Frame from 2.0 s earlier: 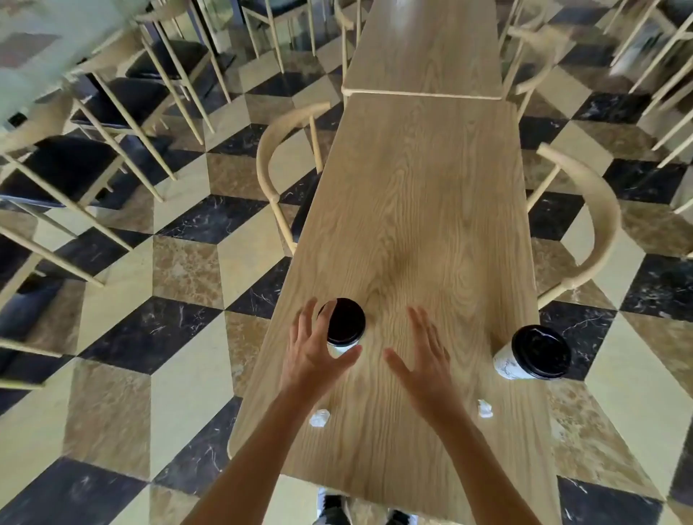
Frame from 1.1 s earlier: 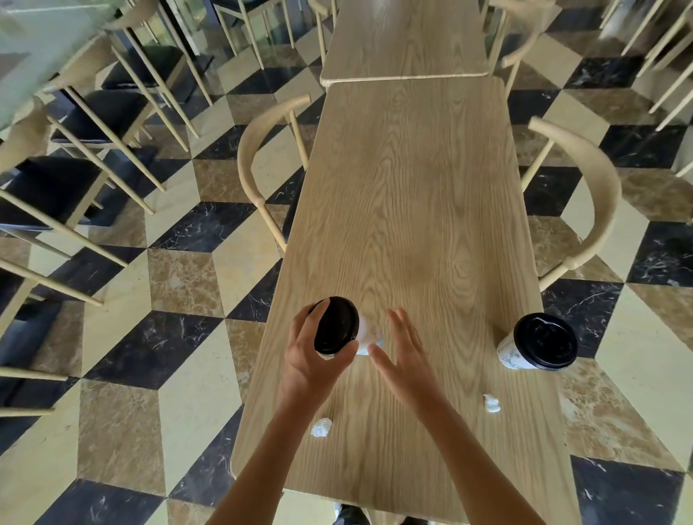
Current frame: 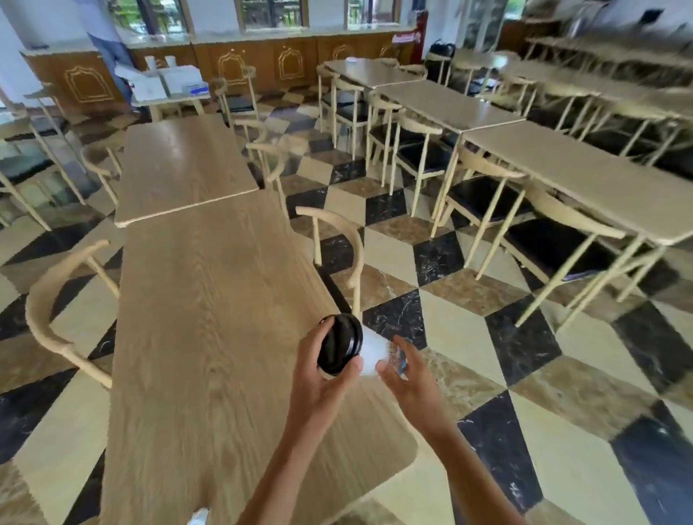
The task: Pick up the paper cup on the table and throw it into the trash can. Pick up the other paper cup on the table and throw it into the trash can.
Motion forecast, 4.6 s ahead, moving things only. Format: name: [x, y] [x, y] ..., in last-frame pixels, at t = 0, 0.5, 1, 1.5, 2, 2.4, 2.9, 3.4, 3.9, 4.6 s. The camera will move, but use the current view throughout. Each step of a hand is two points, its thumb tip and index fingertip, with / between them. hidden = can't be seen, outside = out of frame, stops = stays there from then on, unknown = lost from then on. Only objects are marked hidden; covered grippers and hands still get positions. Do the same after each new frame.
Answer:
white paper cup with black lid: [357, 347] outside outside outside outside outside outside outside outside hidden
left hand: [359, 359]/[335, 319] outside outside outside outside outside outside outside outside outside
right hand: [377, 358]/[393, 333] outside outside outside outside outside outside outside outside outside

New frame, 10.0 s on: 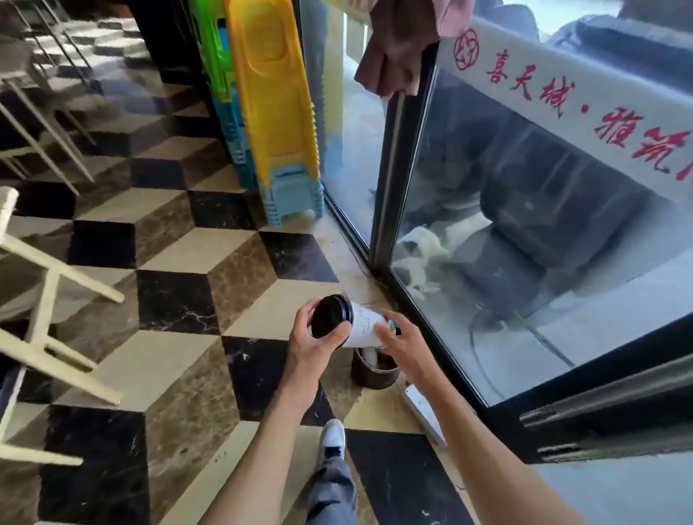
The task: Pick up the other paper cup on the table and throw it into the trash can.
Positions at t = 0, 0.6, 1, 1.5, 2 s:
white paper cup with black lid: [352, 324] [366, 307] [374, 338] [375, 342] [383, 337]
left hand: [352, 326]/[327, 298] [365, 303]/[353, 291] [373, 334]/[364, 325] [375, 341]/[364, 332] [373, 325]/[361, 317]
right hand: [376, 325]/[382, 315] [380, 309]/[387, 308] [385, 340]/[389, 339] [387, 344]/[390, 341] [391, 328]/[394, 323]

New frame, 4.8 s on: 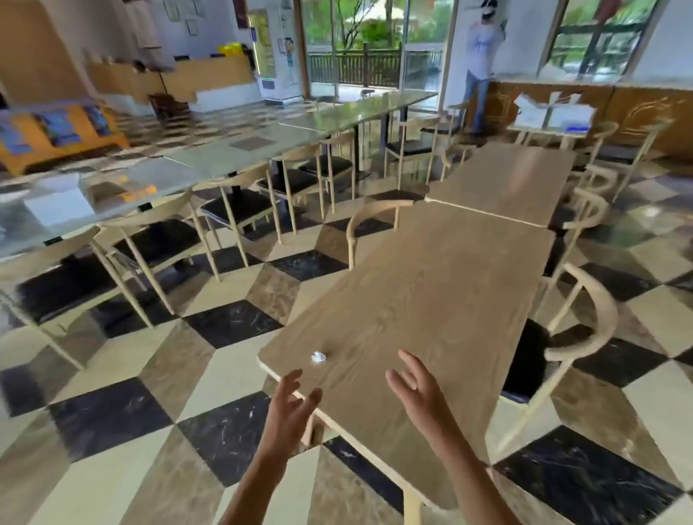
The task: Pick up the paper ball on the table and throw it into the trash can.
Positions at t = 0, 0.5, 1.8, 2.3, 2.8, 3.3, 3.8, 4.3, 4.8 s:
crumpled white paper ball: [318, 356] [318, 356] [417, 411] outside hidden hidden hidden hidden hidden
left hand: [321, 389]/[306, 370] [311, 349]/[304, 342] [414, 406]/[418, 405] outside unknown
right hand: [389, 370]/[396, 349] [336, 339]/[342, 332] [416, 412]/[416, 414] outside unknown

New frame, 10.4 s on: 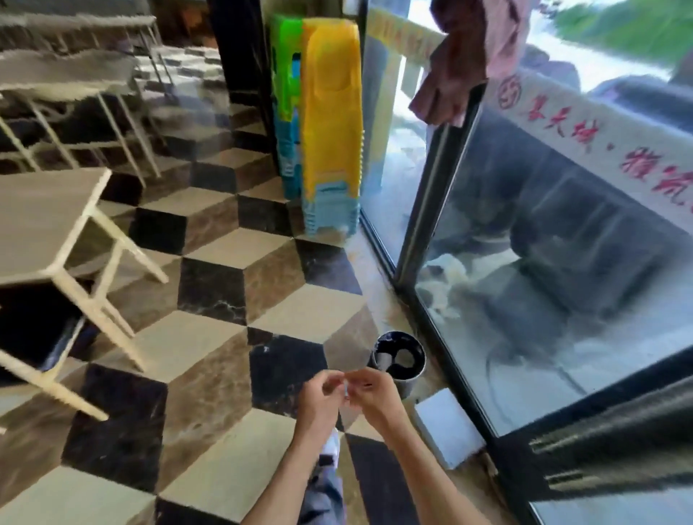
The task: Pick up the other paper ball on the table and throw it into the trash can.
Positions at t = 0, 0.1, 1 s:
crumpled white paper ball: [346, 389] [360, 377] [403, 340]
left hand: [343, 390]/[346, 385] [359, 373]/[363, 369] [402, 342]/[404, 339]
right hand: [347, 394]/[337, 390] [362, 377]/[354, 375] [403, 339]/[402, 337]

